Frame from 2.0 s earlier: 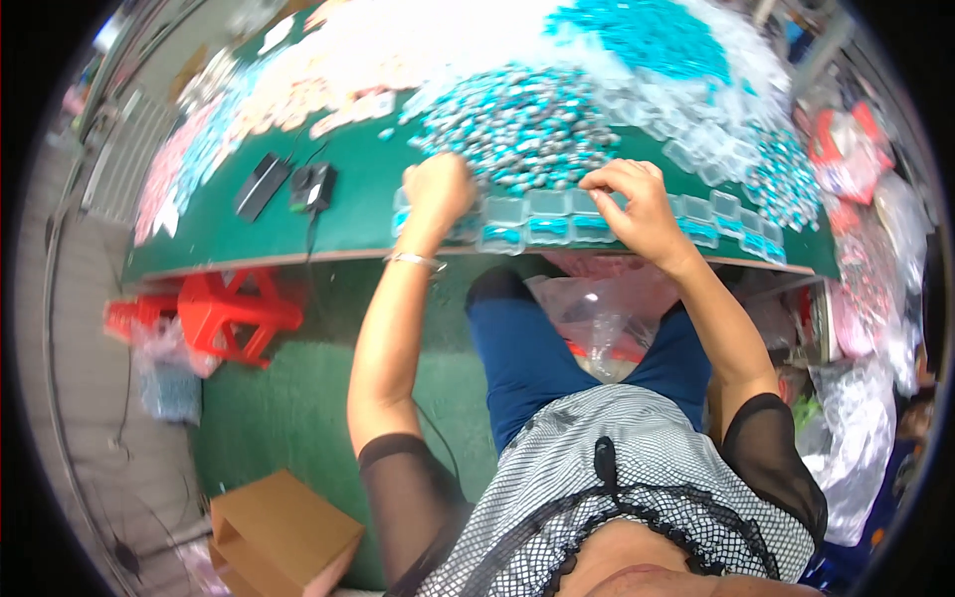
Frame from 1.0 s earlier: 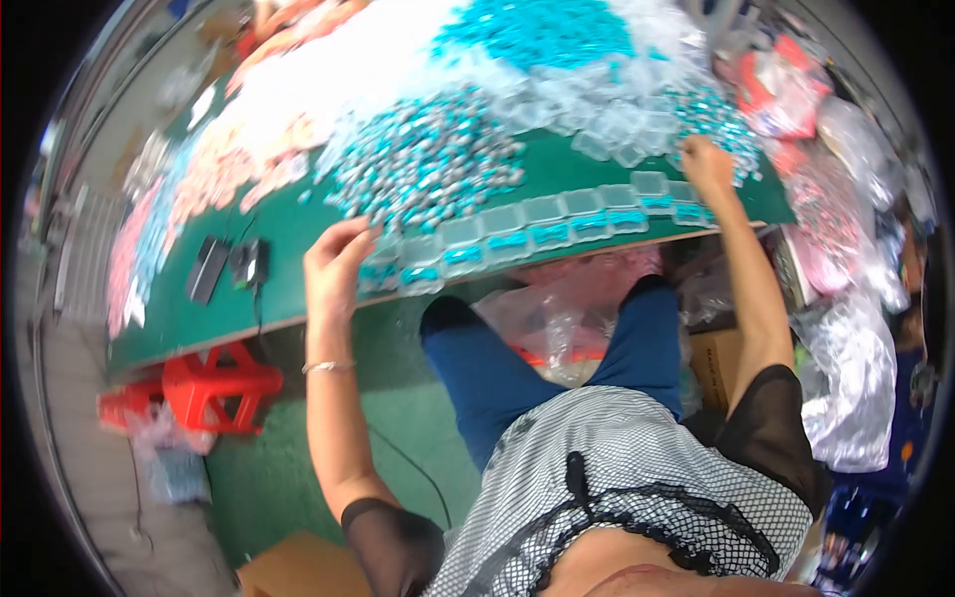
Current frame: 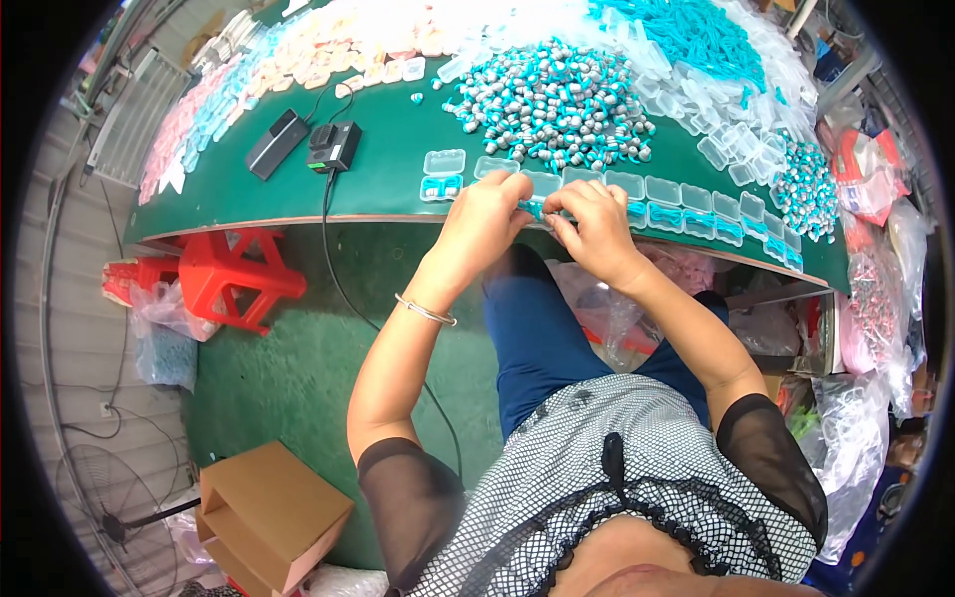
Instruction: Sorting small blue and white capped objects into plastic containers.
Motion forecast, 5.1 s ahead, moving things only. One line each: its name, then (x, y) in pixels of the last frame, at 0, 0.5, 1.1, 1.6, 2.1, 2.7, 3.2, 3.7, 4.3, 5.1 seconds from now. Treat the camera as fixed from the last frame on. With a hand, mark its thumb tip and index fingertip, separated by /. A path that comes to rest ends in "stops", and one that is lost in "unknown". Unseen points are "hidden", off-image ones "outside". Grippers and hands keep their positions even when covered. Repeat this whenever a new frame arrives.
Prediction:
small blue and white capped piece: hidden hidden hidden hidden hidden hidden (485, 140) (490, 155) (544, 201) hidden
small blue and white capped piece: hidden hidden hidden hidden hidden hidden hidden hidden (780, 191) (582, 208)
left hand: (523, 216)/(523, 195) (520, 210)/(523, 196) (517, 218)/(529, 205) (520, 220)/(524, 212) (520, 216)/(520, 204) (512, 151)/(504, 146) (486, 140)/(490, 133) (497, 159)/(494, 151) (556, 208)/(556, 196) (567, 212)/(569, 209)
right hand: (551, 220)/(551, 213) (551, 220)/(552, 214) (551, 216)/(551, 212) (551, 216)/(553, 212) (550, 218)/(551, 211) (610, 223)/(610, 217) (788, 195)/(790, 187) (777, 201)/(779, 202) (787, 194)/(784, 185) (594, 222)/(590, 214)

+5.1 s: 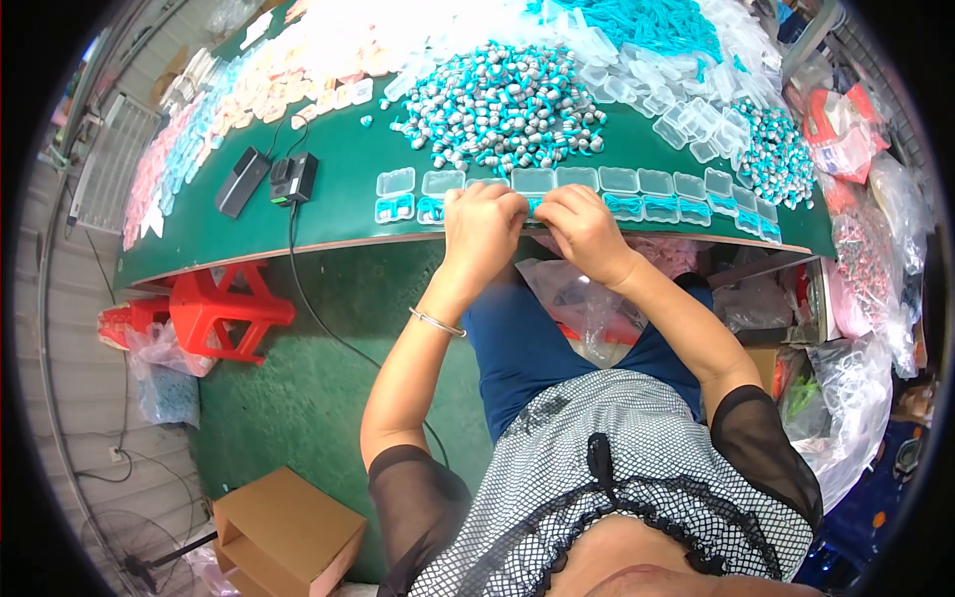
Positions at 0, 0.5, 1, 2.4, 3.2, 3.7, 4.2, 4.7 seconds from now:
small blue and white capped piece: hidden hidden hidden (594, 168) (537, 181) (544, 208) hidden hidden
small blue and white capped piece: hidden hidden hidden hidden hidden (612, 192) (579, 203) (580, 208)
left hand: (521, 215)/(522, 212) (515, 210)/(518, 204) (502, 171)/(494, 168) (591, 174)/(587, 170) (536, 192)/(531, 181) (538, 214)/(536, 203) (567, 212)/(567, 206) (563, 213)/(564, 192)
right hand: (549, 221)/(544, 214) (550, 217)/(551, 210) (583, 219)/(582, 217) (608, 192)/(606, 168) (745, 162)/(742, 156) (626, 190)/(621, 187) (587, 209)/(587, 206) (593, 212)/(591, 205)

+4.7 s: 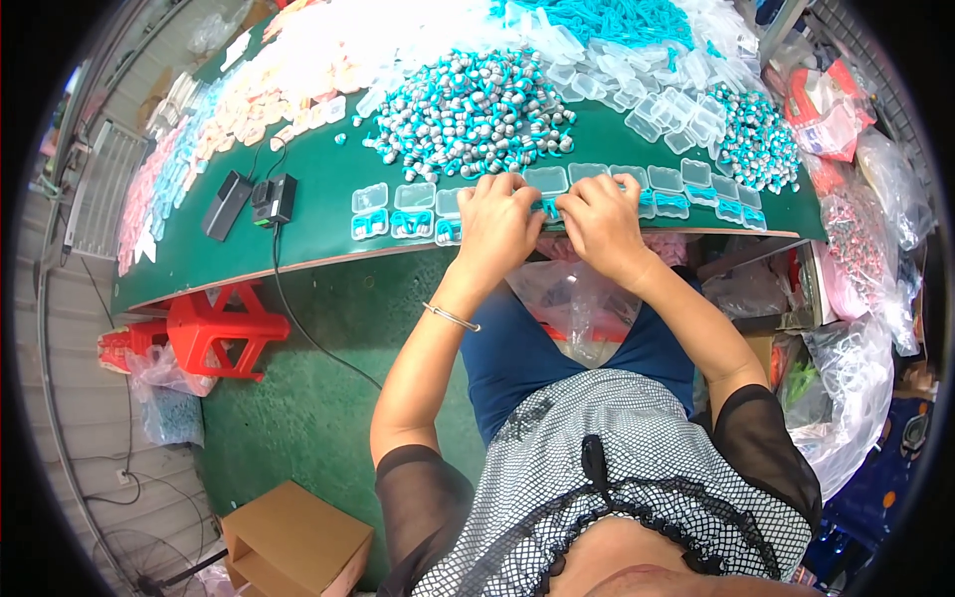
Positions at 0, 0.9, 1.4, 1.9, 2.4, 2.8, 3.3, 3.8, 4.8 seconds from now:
small blue and white capped piece: hidden hidden (544, 138) (554, 183) hidden hidden hidden hidden hidden
small blue and white capped piece: hidden hidden hidden (714, 156) (600, 200) (597, 204) hidden hidden hidden
left hand: (537, 216)/(536, 196) (538, 147)/(539, 146) (539, 140)/(538, 136) (552, 192)/(550, 185) (581, 208)/(583, 199) (579, 213)/(579, 199) (556, 148)/(560, 143) (572, 150)/(569, 141) (620, 212)/(624, 204)
right hand: (567, 213)/(564, 206) (675, 140)/(671, 132) (726, 167)/(721, 159) (712, 164)/(713, 155) (612, 212)/(612, 203) (606, 211)/(609, 208) (653, 194)/(654, 188) (730, 165)/(729, 159) (654, 211)/(652, 203)

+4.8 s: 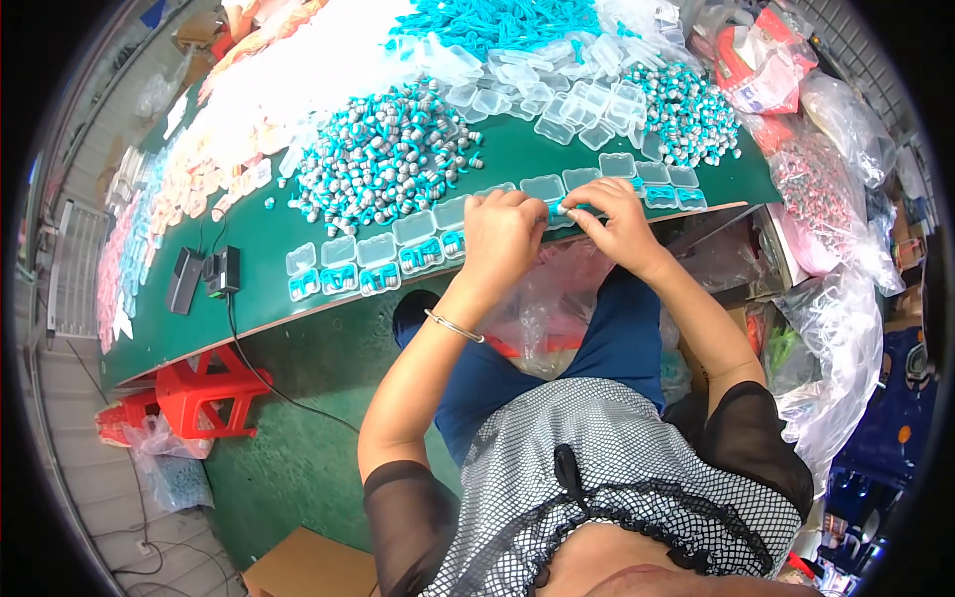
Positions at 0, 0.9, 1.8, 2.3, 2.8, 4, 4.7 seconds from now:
small blue and white capped piece: hidden hidden hidden hidden hidden (674, 156) (663, 135)
left hand: (539, 226)/(542, 217) (542, 231)/(537, 221) (537, 230)/(538, 212) (542, 228)/(542, 206) (543, 226)/(542, 207) (412, 185)/(406, 183) (481, 184)/(480, 171)
right hand: (574, 217)/(570, 209) (570, 220)/(571, 214) (560, 223)/(562, 219) (580, 195)/(568, 184) (578, 213)/(564, 202) (686, 162)/(682, 156) (664, 144)/(662, 130)

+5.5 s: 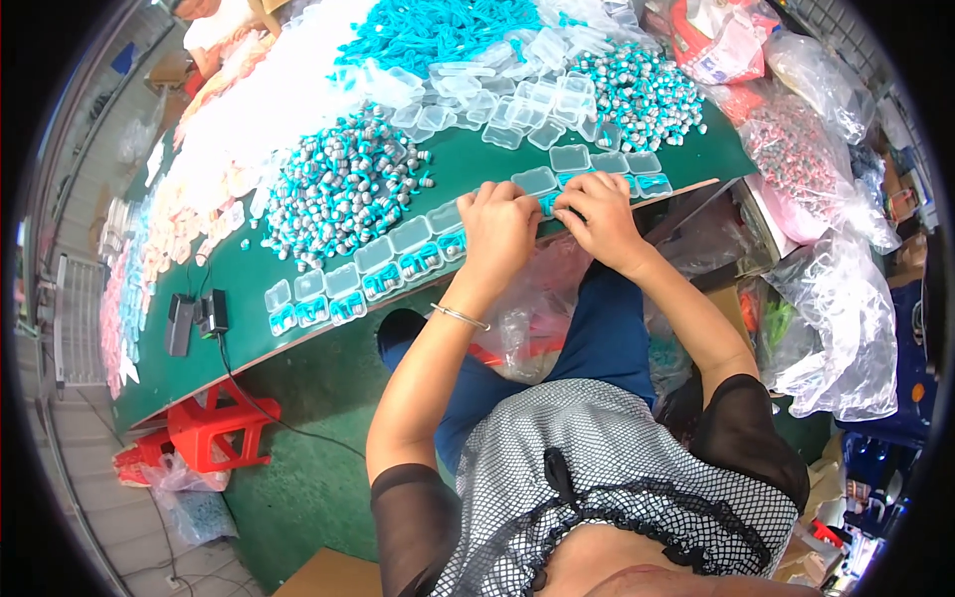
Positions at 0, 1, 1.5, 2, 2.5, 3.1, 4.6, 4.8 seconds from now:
small blue and white capped piece: hidden hidden (616, 157) (601, 177) (585, 176) (580, 178) hidden hidden
small blue and white capped piece: hidden hidden hidden (447, 176) (543, 167) hidden hidden hidden
left hand: (535, 217)/(535, 212) (411, 193)/(412, 183) (431, 177)/(436, 172) (439, 182)/(435, 172) (536, 173)/(536, 162) (564, 187)/(568, 187) (478, 158)/(476, 154) (497, 162)/(495, 161)
right hand: (561, 214)/(564, 207) (609, 133)/(598, 126) (619, 160)/(615, 150) (612, 181)/(609, 171) (596, 184)/(594, 176) (593, 185)/(589, 181) (636, 147)/(632, 143) (630, 149)/(629, 147)

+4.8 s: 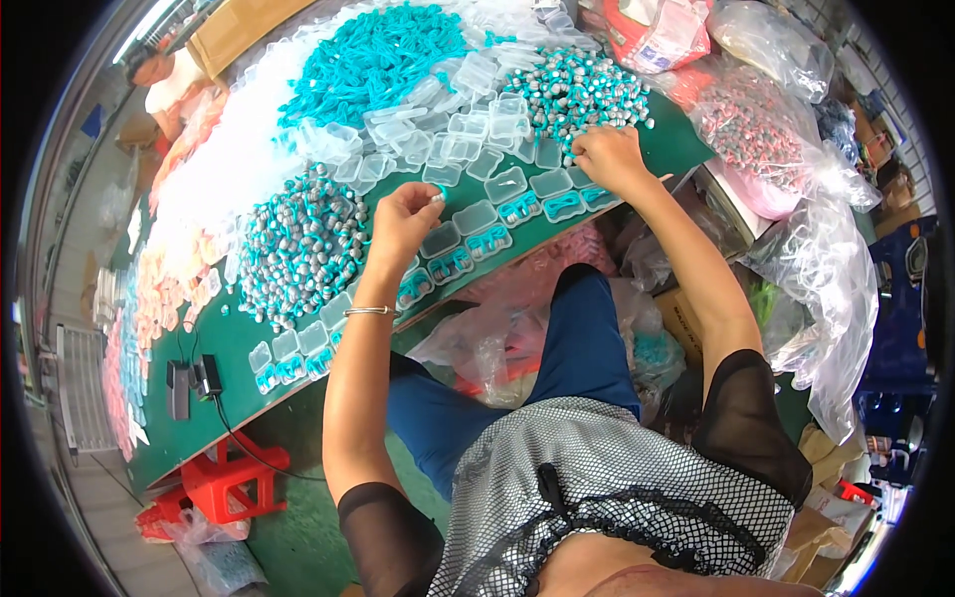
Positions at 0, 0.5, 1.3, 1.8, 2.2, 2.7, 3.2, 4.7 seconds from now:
small blue and white capped piece: (442, 196) (515, 187) hidden hidden hidden hidden hidden hidden
small blue and white capped piece: (571, 155) (551, 164) (569, 198) (569, 202) hidden hidden hidden hidden
left hand: (441, 201)/(440, 200) (515, 191)/(513, 187) (561, 209)/(559, 204) (555, 215)/(553, 209) (560, 212)/(558, 205) (560, 216)/(558, 204) (554, 221)/(550, 212) (553, 218)/(550, 211)
right hand: (578, 160)/(577, 157) (565, 168)/(560, 160) (581, 209)/(581, 196) (582, 209)/(582, 201) (596, 181)/(594, 172) (619, 159)/(618, 153) (581, 214)/(576, 204) (580, 202)/(583, 197)

